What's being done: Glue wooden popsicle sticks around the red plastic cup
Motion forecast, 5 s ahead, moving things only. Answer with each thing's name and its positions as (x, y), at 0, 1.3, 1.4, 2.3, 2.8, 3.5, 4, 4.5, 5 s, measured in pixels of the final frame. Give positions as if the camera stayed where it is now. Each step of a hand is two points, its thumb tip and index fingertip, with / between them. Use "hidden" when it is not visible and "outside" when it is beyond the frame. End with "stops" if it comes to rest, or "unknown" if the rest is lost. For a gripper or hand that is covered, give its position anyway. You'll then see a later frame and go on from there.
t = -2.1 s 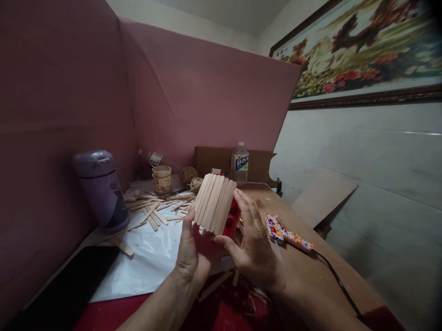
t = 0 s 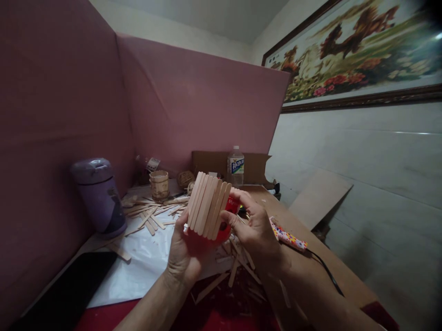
red plastic cup clad in popsicle sticks: (211, 211) (200, 205) (199, 206) (184, 231) (183, 234) (181, 238) (184, 238) (182, 237) (181, 237)
left hand: (191, 210)/(206, 201) (169, 203)/(190, 198) (162, 197)/(185, 197) (118, 194)/(134, 197) (134, 186)/(135, 188) (123, 201)/(117, 196) (172, 241)/(180, 225) (175, 251)/(185, 228) (173, 248)/(182, 230)
right hand: (222, 210)/(221, 194) (214, 235)/(205, 236) (214, 228)/(204, 231) (200, 249)/(187, 246) (194, 250)/(188, 253) (194, 248)/(186, 252) (211, 244)/(192, 238) (211, 255)/(191, 245) (210, 256)/(191, 247)

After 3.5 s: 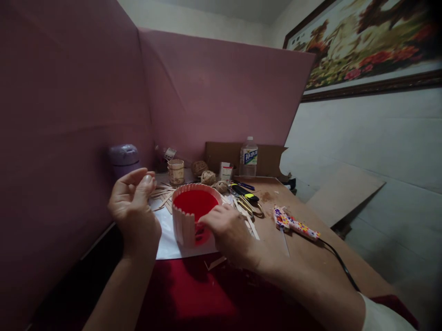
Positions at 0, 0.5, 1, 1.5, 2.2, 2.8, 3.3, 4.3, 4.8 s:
red plastic cup clad in popsicle sticks: (196, 214) (199, 213) (197, 213) (196, 213) (196, 212) (196, 213) (194, 213) (205, 170) (203, 178)
left hand: (151, 176)/(146, 171) (190, 213)/(196, 200) (191, 223)/(200, 205) (190, 222)/(197, 207) (200, 228)/(201, 204) (201, 227)/(202, 204) (170, 209)/(156, 189) (174, 169)/(210, 164) (171, 179)/(203, 172)
right hand: (207, 224)/(200, 226) (222, 221)/(206, 215) (222, 230)/(205, 221) (222, 231)/(205, 222) (206, 222)/(203, 219) (204, 221)/(206, 225) (208, 221)/(205, 224) (283, 184)/(274, 178) (300, 229)/(285, 214)

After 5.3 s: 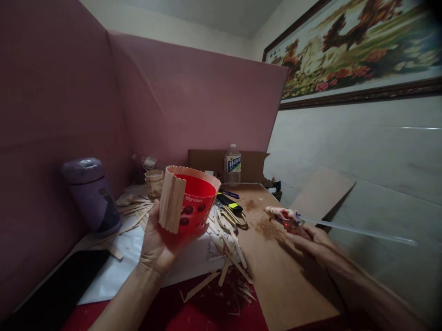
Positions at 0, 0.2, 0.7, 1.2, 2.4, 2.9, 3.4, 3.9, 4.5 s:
red plastic cup clad in popsicle sticks: (190, 202) (196, 206) (196, 204) (197, 204) (193, 205) (197, 208) (202, 208) stops
floral hot glue gun: (287, 221) (277, 232) (236, 246) (228, 240) (248, 239) (251, 241) (240, 248) (234, 246) (235, 246)
left hand: (162, 200)/(187, 193) (173, 206)/(190, 197) (174, 208)/(192, 202) (175, 209)/(190, 205) (174, 207)/(187, 205) (179, 208)/(191, 206) (181, 210)/(194, 207) stops
right hand: (286, 232)/(281, 228) (272, 249)/(263, 243) (228, 273)/(220, 250) (219, 258)/(209, 248) (246, 253)/(244, 241) (240, 257)/(233, 259) (228, 263)/(222, 240) (226, 260)/(220, 238) (226, 267)/(217, 250)

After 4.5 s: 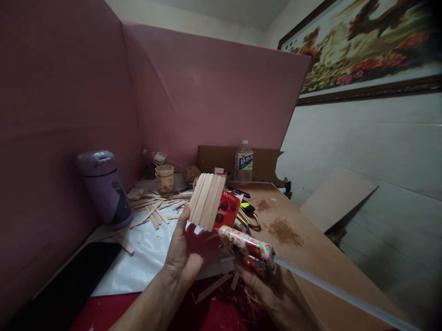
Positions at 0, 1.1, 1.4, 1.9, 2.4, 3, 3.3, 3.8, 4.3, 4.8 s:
red plastic cup clad in popsicle sticks: (213, 208) (216, 211) (217, 212) (218, 213) (220, 213) (222, 215) stops
floral hot glue gun: (250, 248) (262, 241) (264, 236) (271, 233) (276, 230) hidden hidden (286, 222) hidden hidden
left hand: (192, 207)/(204, 207) (195, 209)/(207, 211) (196, 209)/(207, 211) (197, 208)/(212, 212) (199, 209)/(213, 212) (201, 209)/(214, 212) (199, 208)/(215, 212) (199, 209)/(214, 213) (200, 209)/(215, 213) (200, 209)/(217, 216)
right hand: (241, 271)/(230, 251) (247, 256)/(236, 230) (248, 257)/(237, 234) (251, 261)/(240, 238) (253, 249)/(242, 232) (259, 241)/(245, 223) (257, 237)/(246, 215) (255, 233)/(247, 212) (254, 228)/(249, 219) (257, 224)/(252, 231)

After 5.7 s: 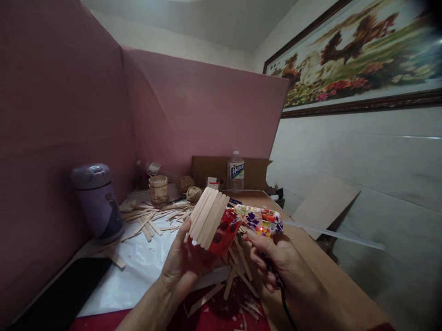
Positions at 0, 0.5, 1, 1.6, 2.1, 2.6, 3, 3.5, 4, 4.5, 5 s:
red plastic cup clad in popsicle sticks: (213, 225) (213, 225) (208, 217) (178, 202) (173, 201) (193, 211) (203, 216) (205, 219) (206, 219) (208, 221) (210, 222)
floral hot glue gun: (259, 221) (269, 224) (284, 236) (279, 245) (273, 254) stops
wooden popsicle stick: hidden hidden hidden hidden hidden (233, 220) (211, 224) (212, 221) (212, 220) (213, 222) (216, 223)
left hand: (193, 219)/(206, 223) (194, 219)/(208, 222) (187, 215)/(199, 215) (155, 206)/(177, 201) (146, 204)/(173, 200) (171, 213)/(191, 212) (182, 216)/(200, 220) (184, 217)/(202, 222) (184, 217)/(202, 221) (186, 219)/(203, 224) (189, 219)/(204, 225)
right hand: (246, 228)/(257, 258) (250, 232)/(263, 264) (282, 245)/(280, 246) (240, 236)/(237, 240) (199, 228)/(201, 224) (238, 199)/(240, 190) (219, 196)/(222, 194) stops

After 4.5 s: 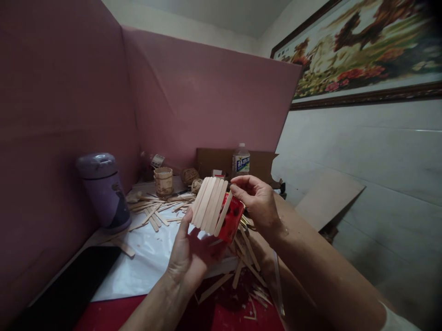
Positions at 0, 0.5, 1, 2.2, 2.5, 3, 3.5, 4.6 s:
red plastic cup clad in popsicle sticks: (216, 212) (218, 214) (218, 214) (211, 209) (212, 208) (212, 207) (211, 205) (196, 226)
wooden popsicle stick: (223, 213) (226, 215) (226, 216) (220, 205) (220, 204) (219, 205) (218, 203) (190, 242)
left hand: (194, 210)/(211, 215) (197, 211)/(211, 216) (197, 212)/(209, 217) (192, 209)/(207, 214) (192, 210)/(207, 212) (192, 211)/(206, 210) (192, 209)/(205, 205) (120, 197)/(125, 202)
right hand: (230, 185)/(232, 183) (232, 187)/(233, 185) (231, 185)/(233, 184) (232, 209)/(231, 203) (225, 234)/(223, 225) (226, 233)/(218, 226) (228, 241)/(217, 227) (212, 239)/(204, 245)

